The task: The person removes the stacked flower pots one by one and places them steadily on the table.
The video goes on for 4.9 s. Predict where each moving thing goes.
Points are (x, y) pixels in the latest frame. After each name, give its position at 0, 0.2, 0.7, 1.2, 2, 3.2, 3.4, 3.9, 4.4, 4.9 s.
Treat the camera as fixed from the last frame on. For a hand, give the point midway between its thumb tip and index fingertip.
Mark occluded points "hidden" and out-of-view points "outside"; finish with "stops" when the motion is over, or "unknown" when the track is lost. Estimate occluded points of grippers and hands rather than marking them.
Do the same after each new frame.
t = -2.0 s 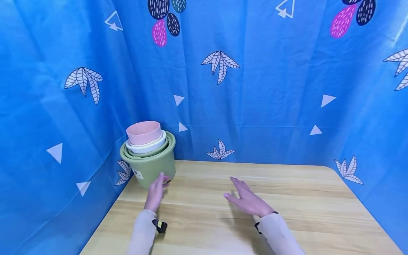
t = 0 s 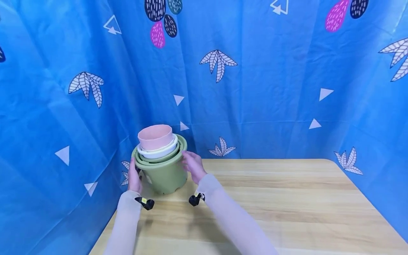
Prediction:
nested green flower pots: (163, 172) (163, 172) (165, 172) (174, 173) (194, 175) (198, 177) stops
pink flower pot: (156, 137) (156, 137) (156, 137) (166, 137) (189, 139) (194, 139) stops
smooth white flower pot: (158, 151) (158, 151) (159, 150) (168, 151) (191, 153) (195, 154) stops
white flower pot with thick rim: (159, 156) (159, 156) (160, 156) (169, 156) (191, 158) (195, 160) stops
left hand: (131, 157) (132, 155) (136, 155) (146, 156) (166, 155) (170, 155) stops
right hand: (180, 151) (184, 148) (179, 149) (187, 151) (212, 155) (215, 159) (214, 160) (221, 146) (207, 135) (202, 138)

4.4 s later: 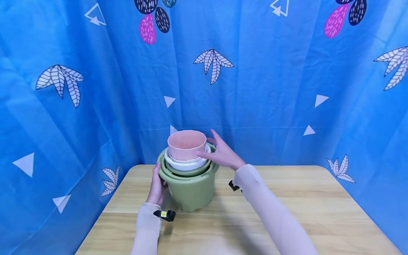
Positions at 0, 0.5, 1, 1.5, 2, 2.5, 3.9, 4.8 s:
pink flower pot: (187, 145) (187, 145) (187, 145) (187, 145) (187, 145) (187, 146) (190, 138) (207, 128)
right hand: (201, 140) (195, 144) (193, 143) (192, 145) (194, 142) (190, 145) (195, 129) (213, 118)

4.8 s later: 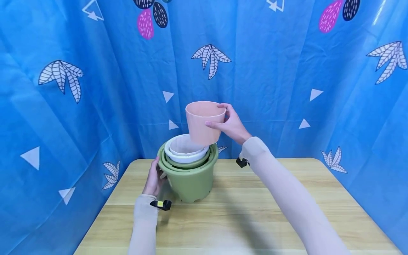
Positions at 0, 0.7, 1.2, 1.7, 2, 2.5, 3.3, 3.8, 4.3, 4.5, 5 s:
pink flower pot: (205, 123) (229, 128) (234, 145) (230, 155) (230, 156) (229, 157) (225, 158) stops
smooth white flower pot: (186, 146) (186, 146) (186, 146) (186, 146) (186, 146) (186, 146) (186, 146) (186, 146) (176, 149) stops
right hand: (211, 113) (234, 119) (236, 139) (232, 151) (232, 154) (230, 155) (221, 139) (202, 143) (193, 153) (193, 155) (195, 151)

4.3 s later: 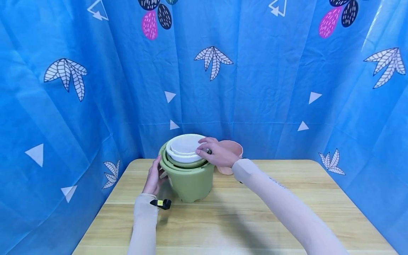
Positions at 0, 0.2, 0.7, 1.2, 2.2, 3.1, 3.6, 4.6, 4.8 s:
smooth white flower pot: (188, 145) (188, 144) (189, 144) (189, 144) (189, 141) (190, 136) (192, 133) (212, 124) (219, 124)
right hand: (194, 153) (195, 154) (196, 151) (194, 148) (192, 141) (196, 134) (197, 129) (218, 120) (225, 120)

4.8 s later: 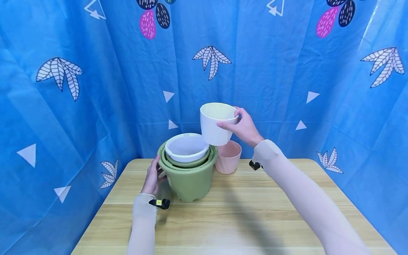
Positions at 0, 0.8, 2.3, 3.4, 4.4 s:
smooth white flower pot: (218, 124) (245, 130) (260, 154) (256, 156) (255, 157)
right hand: (225, 120) (251, 128) (262, 154) (258, 159) (257, 161)

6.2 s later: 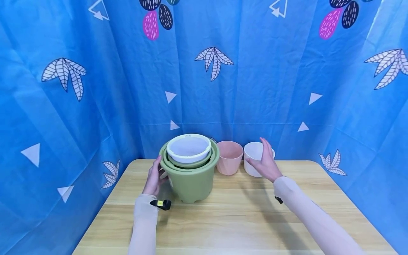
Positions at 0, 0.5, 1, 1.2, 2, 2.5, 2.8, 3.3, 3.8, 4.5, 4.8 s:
right hand: (252, 148) (235, 147) (219, 149) (214, 150) (206, 151) (202, 152) (200, 153) (198, 155) (197, 159) (198, 157) (198, 155)

